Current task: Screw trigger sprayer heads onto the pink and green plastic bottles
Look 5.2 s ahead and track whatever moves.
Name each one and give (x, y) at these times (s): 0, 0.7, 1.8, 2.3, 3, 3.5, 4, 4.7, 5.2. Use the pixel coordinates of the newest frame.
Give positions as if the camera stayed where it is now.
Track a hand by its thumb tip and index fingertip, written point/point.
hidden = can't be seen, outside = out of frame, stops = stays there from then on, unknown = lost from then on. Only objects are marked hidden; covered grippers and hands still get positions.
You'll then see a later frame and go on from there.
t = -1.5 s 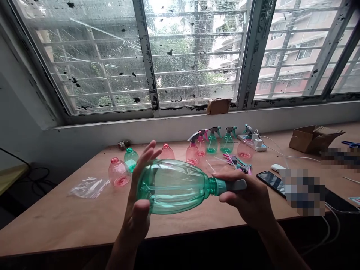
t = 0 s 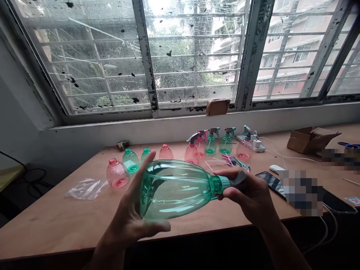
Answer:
green plastic bottle: (178, 189) (174, 189) (172, 181) (171, 188) (164, 177) (228, 165) (265, 152) (250, 147) (245, 146)
grey and teal trigger sprayer: (233, 181) hidden hidden hidden hidden (238, 130) (278, 135) (259, 133) (253, 133)
left hand: (169, 221)/(152, 153) (157, 174)/(168, 173) (154, 185)/(165, 155) (147, 164)/(165, 159) (140, 168)/(146, 160) (210, 188)/(198, 169) (182, 177)/(178, 172) (181, 177)/(178, 171) (150, 154)/(144, 149)
right hand: (219, 189)/(213, 177) (208, 203)/(205, 188) (207, 202)/(208, 184) (200, 220)/(194, 197) (229, 181)/(199, 174) (232, 157)/(242, 138) (266, 140)/(271, 138) (246, 143)/(250, 139) unknown

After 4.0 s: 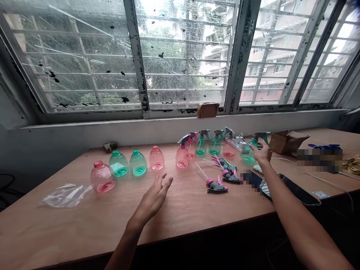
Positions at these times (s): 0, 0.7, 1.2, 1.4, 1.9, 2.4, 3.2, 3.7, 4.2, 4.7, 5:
green plastic bottle: (249, 154) (236, 148) (232, 148) stops
grey and teal trigger sprayer: (260, 138) (244, 135) (239, 135) stops
green plastic bottle: (138, 164) (138, 164) (138, 164) (138, 163) (157, 185) (191, 191) (190, 191) (163, 172) (120, 174) (149, 182) (166, 185)
grey and teal trigger sprayer: (228, 168) (228, 168) (228, 168) (228, 168) (228, 168) (228, 168) (221, 173) (233, 152) (249, 169) (227, 181) (219, 187)
grey and pink trigger sprayer: (217, 187) (217, 187) (217, 187) (217, 187) (217, 187) (213, 186) (210, 193) (210, 193) (210, 193) (210, 193) hidden
grey and pink trigger sprayer: (231, 178) (231, 178) (231, 178) (231, 178) (231, 178) (231, 178) (221, 185) (234, 201) (234, 201) (234, 201) hidden
left hand: (172, 179)/(168, 174) (171, 179)/(168, 174) (140, 157)/(133, 151) (140, 153)/(135, 148) (161, 185)/(156, 174) (195, 205)/(190, 184) (194, 203)/(189, 185) (164, 184)/(152, 167) (102, 173)/(110, 153) (129, 183)/(131, 156) (150, 195)/(148, 158)
right hand: (250, 142)/(254, 140) (233, 145)/(237, 142) unknown

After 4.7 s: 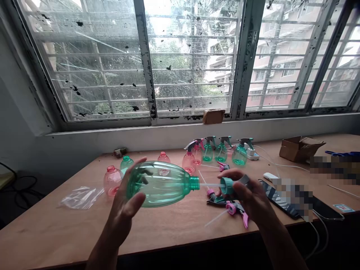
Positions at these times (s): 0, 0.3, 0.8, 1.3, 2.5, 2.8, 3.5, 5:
green plastic bottle: (160, 184) (176, 188) (178, 193) (182, 190) (182, 184) (177, 185) (177, 188) (176, 189)
grey and teal trigger sprayer: (234, 187) (226, 191) (228, 191) (232, 191) (230, 188) (228, 193) (233, 197) (234, 191)
left hand: (142, 185)/(143, 161) (162, 197)/(158, 162) (169, 214)/(159, 166) (172, 215)/(159, 164) (171, 203)/(157, 162) (166, 202)/(157, 161) (139, 226)/(153, 160) unknown
right hand: (230, 185)/(219, 179) (207, 200)/(207, 183) (209, 201)/(209, 185) (209, 198)/(212, 185) (209, 198)/(210, 184) (203, 205)/(205, 187) (205, 206)/(207, 194) (206, 204)/(211, 186)

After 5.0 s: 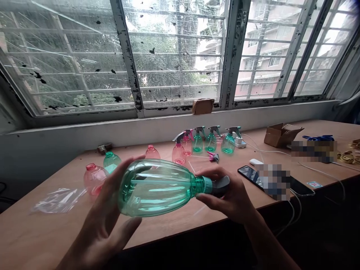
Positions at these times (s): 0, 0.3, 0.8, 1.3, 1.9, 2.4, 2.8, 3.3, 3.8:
green plastic bottle: (157, 187) (157, 185) (152, 184) (154, 182) (152, 180) (155, 180) (152, 189) (146, 198) (135, 197)
grey and teal trigger sprayer: (217, 186) (213, 186) (210, 188) (206, 187) (199, 187) (201, 188) (204, 194) (198, 207) (198, 182)
right hand: (191, 200)/(195, 180) (189, 199)/(193, 180) (186, 202)/(190, 184) (186, 198)/(189, 185) (185, 195)/(187, 185) (192, 188)/(190, 182) (184, 202)/(189, 187) (191, 198)/(184, 198) (212, 201)/(191, 171)

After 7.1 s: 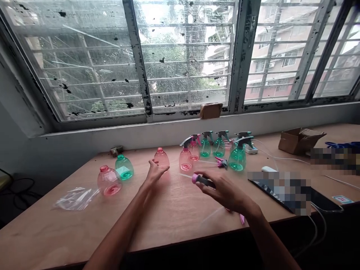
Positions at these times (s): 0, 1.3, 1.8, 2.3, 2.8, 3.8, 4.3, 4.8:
pink plastic bottle: (161, 160) (164, 194) (167, 192) (165, 191) (165, 189) (159, 204) (157, 200) (162, 199)
grey and pink trigger sprayer: (205, 181) (215, 192) (217, 193) (215, 194) (215, 190) (216, 190) (218, 194) (222, 194)
left hand: (168, 159)/(164, 155) (157, 218)/(140, 172) (158, 216)/(141, 166) (134, 203)/(147, 170) (152, 218)/(148, 170) (142, 228)/(127, 181) (143, 222)/(131, 170) unknown
right hand: (197, 184)/(192, 178) (202, 191)/(201, 189) (194, 204)/(200, 192) (192, 206)/(198, 194) (191, 198)/(195, 188) (197, 201)/(196, 189) (194, 202)/(199, 192) (197, 203)/(200, 190)

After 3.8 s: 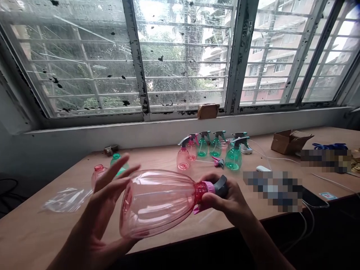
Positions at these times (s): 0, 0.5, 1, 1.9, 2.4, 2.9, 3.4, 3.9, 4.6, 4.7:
pink plastic bottle: (160, 202) (158, 198) (162, 198) (165, 188) (163, 195) (161, 197) (158, 201) (158, 196) (161, 195) (163, 194)
grey and pink trigger sprayer: (217, 188) (219, 192) (223, 192) (224, 190) (223, 195) (223, 199) (217, 199) (214, 197) (217, 195) (218, 193)
left hand: (143, 228)/(128, 179) (145, 220)/(132, 168) unknown
right hand: (199, 199)/(196, 188) (196, 200)/(200, 190) (199, 201)/(201, 188) (198, 199)/(202, 188) (196, 208)/(200, 192) (195, 210)/(198, 196) (191, 211)/(195, 197) (189, 211)/(193, 197) (192, 206)/(196, 194) (193, 203)/(196, 194)

